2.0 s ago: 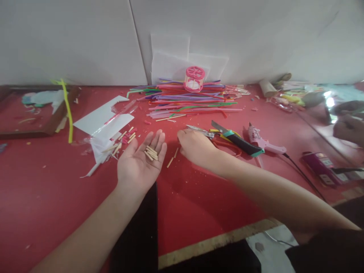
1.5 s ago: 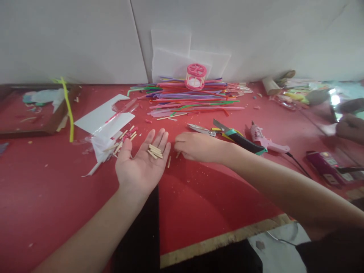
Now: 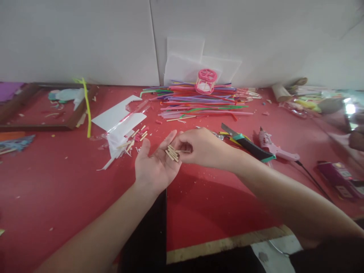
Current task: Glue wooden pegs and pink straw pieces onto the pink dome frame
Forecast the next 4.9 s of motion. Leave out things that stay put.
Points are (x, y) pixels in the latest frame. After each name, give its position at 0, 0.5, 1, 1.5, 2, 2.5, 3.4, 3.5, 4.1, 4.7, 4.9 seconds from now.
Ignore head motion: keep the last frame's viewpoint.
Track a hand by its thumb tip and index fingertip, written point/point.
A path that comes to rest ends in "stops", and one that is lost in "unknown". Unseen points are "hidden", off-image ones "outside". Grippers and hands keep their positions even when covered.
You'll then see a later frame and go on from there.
bunch of short wooden pegs: (172, 154) (172, 152) (160, 148) (161, 149) (165, 149) (169, 154) (162, 150) (163, 150) (163, 156) (152, 159) (154, 160)
short wooden peg: (178, 162) (178, 162) (178, 162) (188, 167) (188, 168) hidden hidden hidden hidden hidden hidden
left hand: (149, 138)/(172, 131) (148, 138)/(171, 132) (143, 138)/(155, 132) (143, 139)/(158, 132) (144, 135)/(166, 130) (165, 143)/(169, 137) (159, 142)/(161, 135) (159, 142)/(162, 135) (158, 148)/(162, 141) (148, 150)/(149, 142) (150, 151)/(148, 142)
right hand: (183, 155)/(178, 156) (178, 141)/(173, 141) (182, 161)/(181, 163) (189, 162)/(185, 162) (195, 165)/(195, 167) (204, 142)/(200, 134) (218, 169)/(231, 148) (210, 164)/(224, 144) (196, 136)/(202, 123) (199, 174)/(206, 144) (202, 225)/(221, 172)

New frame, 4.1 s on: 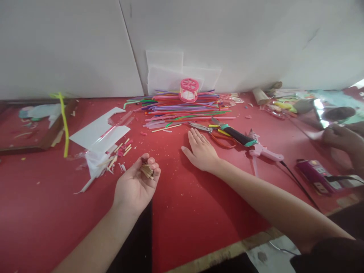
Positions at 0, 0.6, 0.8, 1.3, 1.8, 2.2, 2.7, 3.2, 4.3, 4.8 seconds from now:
bunch of short wooden pegs: (148, 171) (137, 176) (139, 177) (128, 175) (120, 175) (121, 180) (120, 180) (118, 181) (120, 177) (135, 163)
left hand: (143, 162)/(145, 157) (133, 166)/(131, 159) (134, 167)/(131, 159) (122, 164)/(118, 158) (111, 164)/(106, 156) (115, 167)/(111, 159) (114, 167)/(111, 159) (113, 168)/(108, 158) (114, 165)/(113, 156) (138, 151)/(142, 154)
right hand: (183, 146)/(189, 132) (186, 186)/(192, 154) (192, 241)/(207, 182) (155, 142)/(161, 125) (122, 159)/(126, 141) (189, 224)/(171, 210) (150, 160)/(136, 147) (185, 214)/(193, 164) (75, 114)/(103, 133) (156, 87)/(129, 90)

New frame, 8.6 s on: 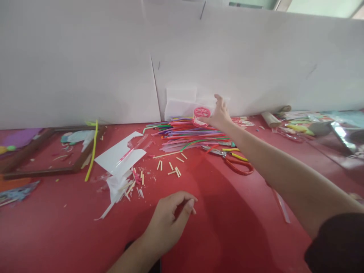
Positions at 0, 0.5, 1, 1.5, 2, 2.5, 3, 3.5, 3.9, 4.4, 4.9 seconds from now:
pink dome frame: (202, 116) (199, 136) (200, 196) (192, 194) (186, 197) (190, 200) (190, 210) (191, 212) stops
pink hot glue gun: (297, 189) (297, 189) (297, 189) (312, 160) (257, 188) (245, 206) (244, 216) (241, 215) (243, 215) (244, 216) (251, 199)
left hand: (191, 200)/(195, 210) (186, 196)/(182, 184) (205, 215)/(187, 177) (203, 206)/(176, 174) (195, 210)/(178, 177) (200, 223)/(179, 179) (199, 222)/(185, 187) (197, 222)/(186, 188) (196, 223)/(187, 189) (196, 223)/(187, 189) (201, 227)/(186, 187)
right hand: (199, 119)/(212, 98) (194, 145)/(205, 112) (273, 178)/(270, 159) (282, 169)/(281, 168) (246, 196)/(249, 201) (249, 210)/(237, 204) (244, 220)/(234, 209) (244, 217)/(234, 208) (246, 216)/(237, 211) (246, 214)/(238, 211) (251, 202)/(245, 197)

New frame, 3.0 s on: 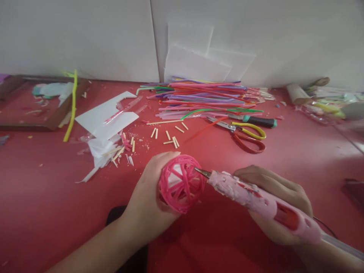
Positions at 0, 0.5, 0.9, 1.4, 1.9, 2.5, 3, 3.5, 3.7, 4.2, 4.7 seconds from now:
pink dome frame: (182, 184) (183, 186) (183, 186) (183, 186) (185, 188) (190, 191) stops
pink hot glue gun: (262, 202) (258, 201) (258, 199) (258, 200) (274, 181) (243, 173) (231, 172) stops
short wooden peg: hidden hidden hidden hidden hidden hidden hidden (179, 140) (188, 142) (216, 182) (199, 162)
left hand: (192, 197)/(179, 157) (190, 197)/(181, 159) (189, 196)/(182, 160) (188, 197)/(181, 160) (194, 201)/(180, 158) (159, 149)/(155, 139) (176, 143)/(175, 139) (178, 137)/(174, 123) (189, 143)/(188, 133) (210, 181)/(198, 181) (201, 234)/(178, 142)
right hand: (247, 200)/(238, 188) (248, 197)/(238, 187) (250, 197)/(242, 190) (250, 194)/(243, 190) (261, 182)/(256, 176) (249, 177)/(236, 163) (255, 177)/(234, 168) (258, 180)/(231, 161) (259, 181)/(234, 160) (226, 199)/(226, 175) (206, 157)/(203, 160)

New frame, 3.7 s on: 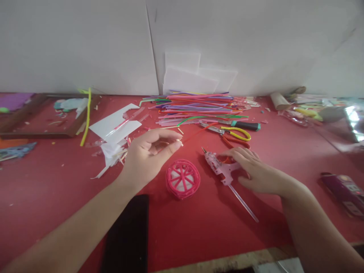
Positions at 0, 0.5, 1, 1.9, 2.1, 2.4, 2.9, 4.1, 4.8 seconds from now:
short wooden peg: (180, 142) (198, 167) (189, 156) (189, 162) stops
left hand: (180, 142)/(179, 135) (193, 167)/(186, 167) (190, 208)/(173, 143) (188, 196)/(184, 160) (188, 195)/(183, 160) (185, 194)/(183, 161) stops
right hand: (244, 175)/(222, 158) (204, 178)/(206, 163) (194, 153)/(191, 154) (194, 162)/(190, 164) (193, 161)/(190, 164) (193, 161)/(190, 163) (194, 160)/(191, 163) (195, 162)/(191, 164) (192, 164)/(189, 167)

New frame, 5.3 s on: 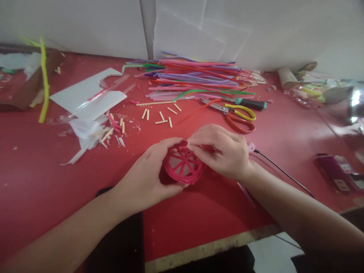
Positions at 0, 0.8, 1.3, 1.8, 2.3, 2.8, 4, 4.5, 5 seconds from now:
pink dome frame: (184, 162) (184, 162) (184, 162) (184, 163) (184, 163) (184, 162) (187, 168) (188, 169) (186, 166)
pink hot glue gun: (219, 147) (219, 147) (219, 147) (219, 147) (219, 147) (219, 147) (226, 139) (251, 146) (243, 164)
short wooden peg: (188, 145) (189, 142) (188, 145) (189, 145) (189, 144) (190, 142) (180, 151) (185, 160) hidden
left hand: (183, 180)/(182, 143) (183, 180)/(182, 143) (184, 179)/(183, 143) (182, 180)/(182, 142) (181, 179)/(182, 140) (183, 180)/(182, 141) (185, 191)/(180, 140) (189, 192)/(184, 148) (188, 184)/(184, 144)
right hand: (192, 146)/(189, 151) (191, 149)/(194, 134) (194, 146)/(188, 147) (193, 144)/(189, 147) (195, 145)/(189, 146) (203, 145)/(191, 140) (243, 146)/(232, 132) (239, 155)/(238, 147) (237, 167)/(231, 161)

